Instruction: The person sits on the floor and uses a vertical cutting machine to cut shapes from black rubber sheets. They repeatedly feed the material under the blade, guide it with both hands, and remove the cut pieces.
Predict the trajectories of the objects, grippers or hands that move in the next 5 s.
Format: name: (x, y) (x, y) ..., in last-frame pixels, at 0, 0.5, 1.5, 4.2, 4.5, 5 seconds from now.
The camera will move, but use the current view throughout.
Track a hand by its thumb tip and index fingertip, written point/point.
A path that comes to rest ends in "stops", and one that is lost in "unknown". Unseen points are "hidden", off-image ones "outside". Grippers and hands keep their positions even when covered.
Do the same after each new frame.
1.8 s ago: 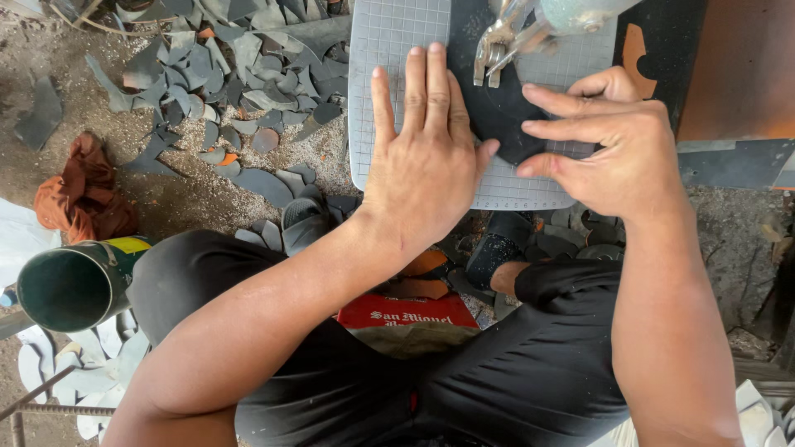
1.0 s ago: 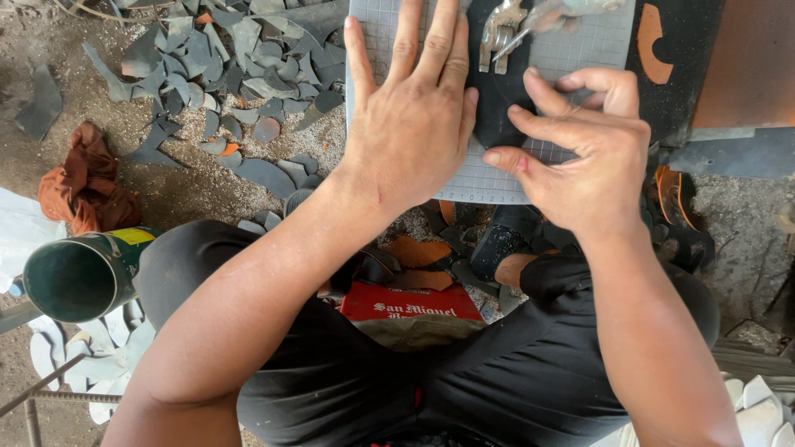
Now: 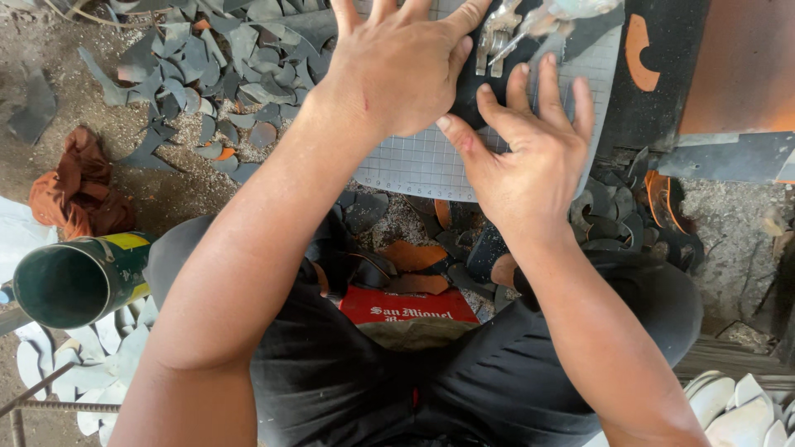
black rubber piece: (477, 79) (489, 73) (487, 57) hidden hidden hidden
black rubber piece with orange underside: hidden hidden hidden hidden (457, 266) (526, 179)
left hand: (455, 41)/outside (483, 123)/(449, 58) (473, 94)/(461, 23) (446, 238)/(439, 221) (443, 273)/(453, 268) (452, 221)/(504, 224)
right hand: (445, 127)/(484, 95) (532, 76)/(536, 41) (553, 36)/(560, 15) unknown

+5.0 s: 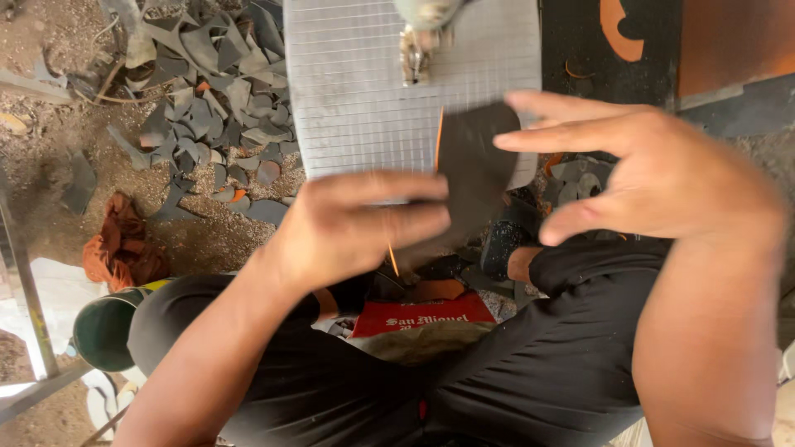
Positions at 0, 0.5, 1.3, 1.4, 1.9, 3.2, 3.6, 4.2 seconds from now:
black rubber piece with orange underside: (470, 171) (455, 122) (461, 93) (460, 93) (454, 90) (446, 86) (446, 82) (451, 94)
left hand: (412, 221)/(453, 216) (402, 181)/(392, 136) (424, 148)/(410, 108) (422, 144)/(409, 105) (400, 126)/(398, 88) unknown
right hand: (548, 232)/(513, 148) (491, 154)/(502, 99) (499, 116)/(500, 58) (496, 115)/(501, 59) (481, 127)/(497, 70) (428, 124)/(469, 82) (440, 142)/(462, 69) (471, 168)/(483, 114)

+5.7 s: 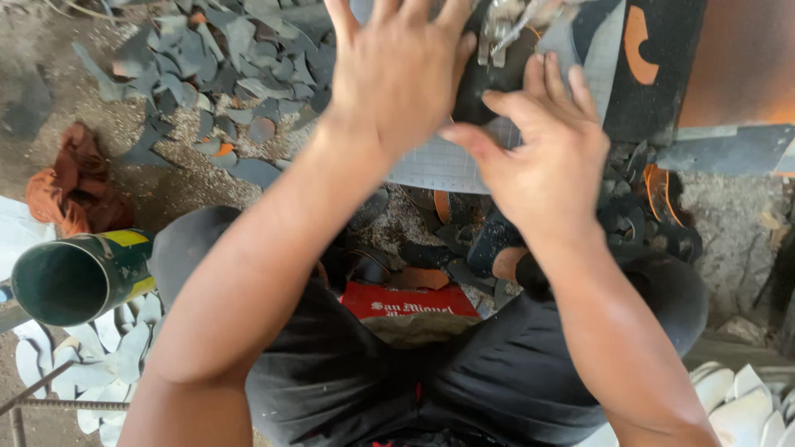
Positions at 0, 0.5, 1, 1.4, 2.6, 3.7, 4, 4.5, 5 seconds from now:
black rubber piece with orange underside: (489, 77) (494, 74) (497, 71) (498, 66) (483, 35) outside outside hidden hidden
long dusty grey rubber piece: hidden hidden hidden hidden hidden hidden hidden (435, 253) (470, 261)
left hand: (470, 54)/outside (480, 121)/(448, 68) (466, 104)/(448, 44) (462, 87)/(453, 20) (471, 52)/(466, 15) unknown
right hand: (451, 131)/(494, 93) (513, 113)/(536, 56) (502, 108)/(536, 56) (497, 99)/(531, 54) (514, 86)/(534, 66) unknown

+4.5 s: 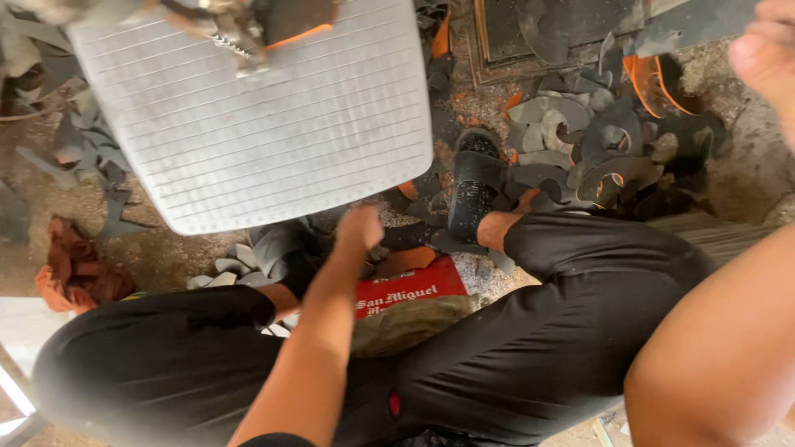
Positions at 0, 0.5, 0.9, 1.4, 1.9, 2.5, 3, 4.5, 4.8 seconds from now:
long dusty grey rubber piece: (407, 236) (446, 233) (425, 281) (330, 171) (317, 90) (319, 78) (309, 75) (309, 54) (308, 67)
left hand: (387, 211)/(379, 194) (423, 219)/(409, 220) (367, 272)/(364, 261) (310, 197)/(272, 163) (303, 147)/(275, 109) (303, 131)/(277, 97) (277, 113)/(259, 87) (253, 64)/(210, 34) (374, 161)/(285, 84)
right hand: (726, 52)/(747, 20) (697, 83)/(743, 25) (534, 157)/(534, 80) (414, 131)/(384, 103) (394, 112)/(375, 43) (391, 95)/(373, 26) (374, 110)/(379, 36) (324, 96)/(358, 33) (402, 117)/(374, 68)

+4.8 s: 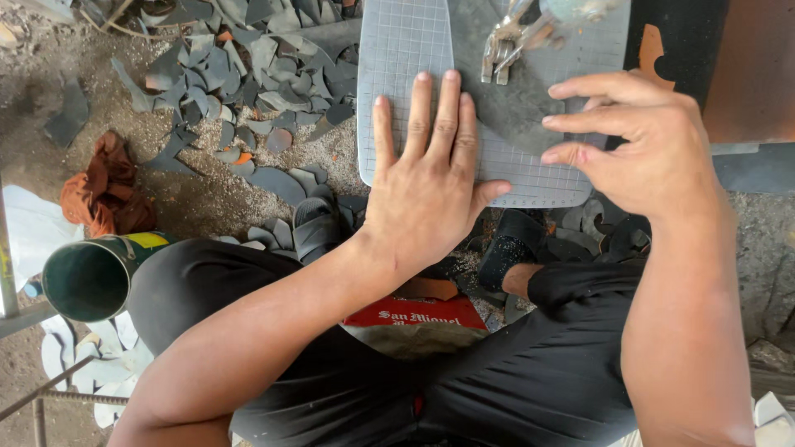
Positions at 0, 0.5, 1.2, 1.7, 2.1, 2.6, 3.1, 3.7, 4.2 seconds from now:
long dusty grey rubber piece: (509, 93) (509, 100) (500, 100) (490, 96) (484, 92) (481, 90) (499, 92) (497, 82) (503, 63)
left hand: (504, 184)/(458, 98) (506, 153)/(457, 74) (468, 103)/(464, 34) (460, 76)/(481, 10) (464, 61)/(483, 9) (470, 43)/outside (526, 210)/(471, 112) (529, 172)/(473, 89) (519, 163)/(470, 68)
right hand: (543, 158)/(545, 113) (518, 166)/(535, 112) (477, 171)/(511, 127) (460, 152)/(499, 115) (458, 148)/(499, 107) (465, 154)/(502, 96) (519, 112)/(526, 60) (516, 106)/(529, 60) (521, 104)/(534, 62)

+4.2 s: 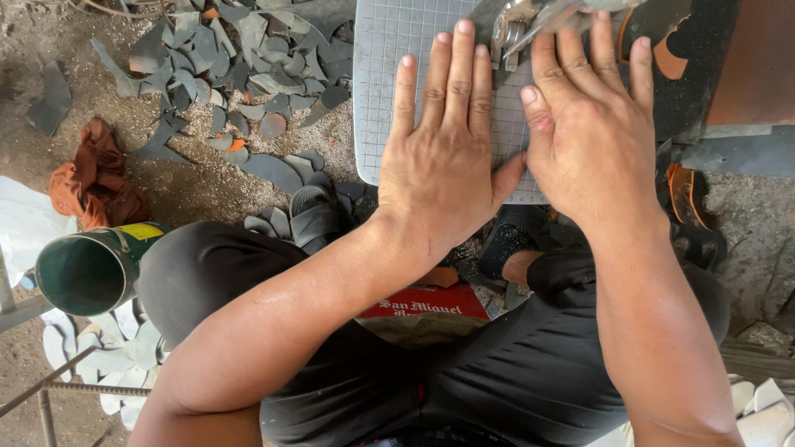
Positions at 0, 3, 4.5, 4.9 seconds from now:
wavy dark grey rubber piece: hidden hidden (489, 135) (473, 113)
left hand: (525, 153)/(474, 51) (410, 178)/(404, 161) (410, 151)/(447, 122) (429, 170)/(442, 107)
right hand: (528, 90)/(543, 43) (775, 119)/(788, 98) (552, 184)/(538, 138) (538, 158)/(511, 116)

